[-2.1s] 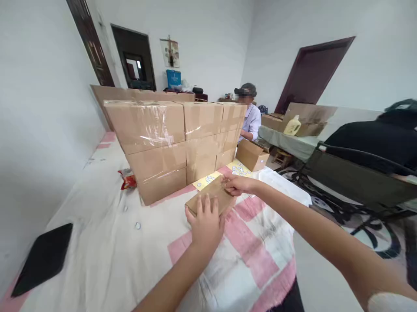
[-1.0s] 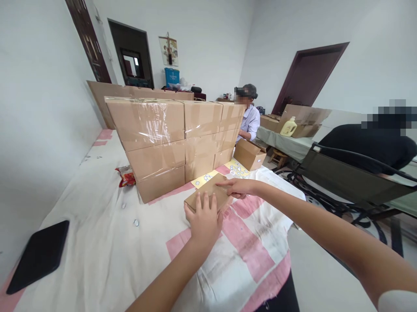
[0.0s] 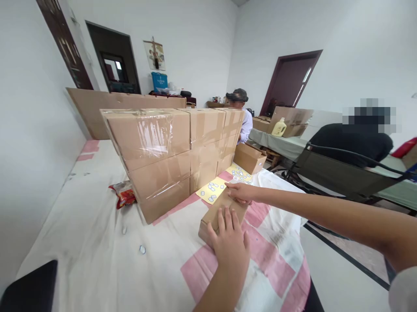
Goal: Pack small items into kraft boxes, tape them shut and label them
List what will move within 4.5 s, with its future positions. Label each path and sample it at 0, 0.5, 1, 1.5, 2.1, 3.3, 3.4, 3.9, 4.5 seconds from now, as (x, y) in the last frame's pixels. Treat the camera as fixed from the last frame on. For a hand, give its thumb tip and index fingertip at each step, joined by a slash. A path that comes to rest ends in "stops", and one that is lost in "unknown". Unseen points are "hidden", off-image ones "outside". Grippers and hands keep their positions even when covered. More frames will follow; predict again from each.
small kraft box: (223, 216) (225, 213) (224, 213) (225, 212) (226, 213) (226, 210) (227, 208) (235, 210) (237, 214)
left hand: (243, 227)/(234, 209) (242, 227)/(235, 208) (242, 226)/(235, 207) (241, 226)/(235, 208) (240, 226)/(236, 208) (237, 225)/(236, 208) (237, 225)/(236, 208) (239, 224)/(239, 208) (235, 228)/(238, 212)

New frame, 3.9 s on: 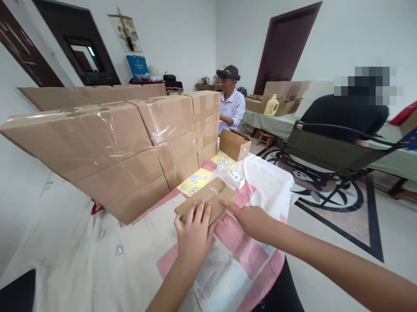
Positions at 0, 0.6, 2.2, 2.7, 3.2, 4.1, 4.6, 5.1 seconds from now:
small kraft box: (206, 204) (202, 210) (262, 170) (245, 151) (241, 149) stops
small kraft box: (235, 145) (235, 145) (235, 145) (235, 145) (235, 145) (224, 133) stops
right hand: (236, 212)/(222, 198) (216, 207)/(211, 197) (261, 164)/(268, 153) (243, 148)/(249, 140) (239, 145)/(245, 137) stops

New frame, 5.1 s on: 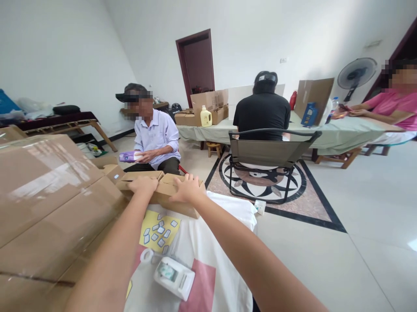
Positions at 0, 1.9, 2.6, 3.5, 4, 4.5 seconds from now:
right hand: (168, 202)/(175, 178) (168, 200)/(175, 179) (149, 173)/(150, 176) (152, 175)/(154, 178) (156, 185)/(159, 181) (196, 219)/(204, 197)

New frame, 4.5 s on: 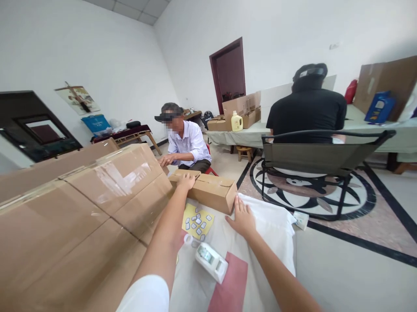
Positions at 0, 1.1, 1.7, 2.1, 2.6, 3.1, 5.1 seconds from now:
small kraft box: (216, 192) (214, 195) (214, 190) (199, 190) (195, 191) stops
right hand: (228, 218)/(236, 199) (228, 212)/(232, 200) (219, 207)/(234, 185) (209, 208)/(216, 187) (218, 206)/(211, 195) (128, 239)/(136, 242) outside

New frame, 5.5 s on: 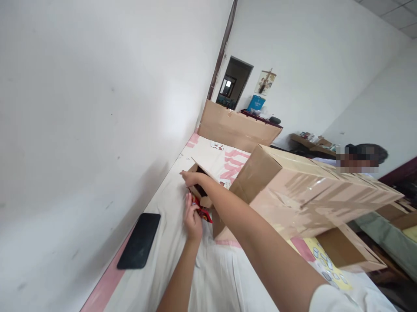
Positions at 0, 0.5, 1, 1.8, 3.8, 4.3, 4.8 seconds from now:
small kraft box: (201, 185) (257, 212) outside outside outside outside outside
red snack bag: (202, 211) (227, 269) outside outside outside outside outside
left hand: (194, 209)/(201, 209) (227, 256)/(229, 262) outside outside outside outside outside
right hand: (180, 179)/(181, 172) (246, 251)/(195, 201) outside outside outside outside outside

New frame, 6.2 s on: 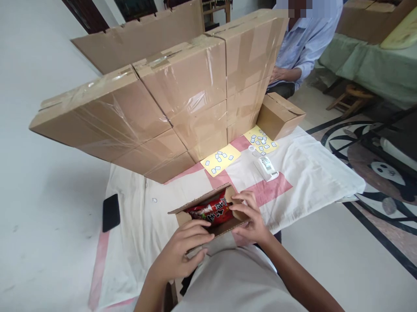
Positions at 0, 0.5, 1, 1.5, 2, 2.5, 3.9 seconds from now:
left hand: (204, 247)/(217, 238) (200, 236)/(210, 227) (198, 224)/(203, 203) (216, 237)/(216, 219) (210, 222)/(210, 205) (212, 222)/(208, 210) (208, 216)/(206, 205)
right hand: (231, 232)/(228, 208) (229, 222)/(227, 212) (238, 205)/(235, 193) (237, 208)/(227, 207) (236, 209)/(228, 209) (236, 205)/(227, 207) (261, 173)/(255, 170)

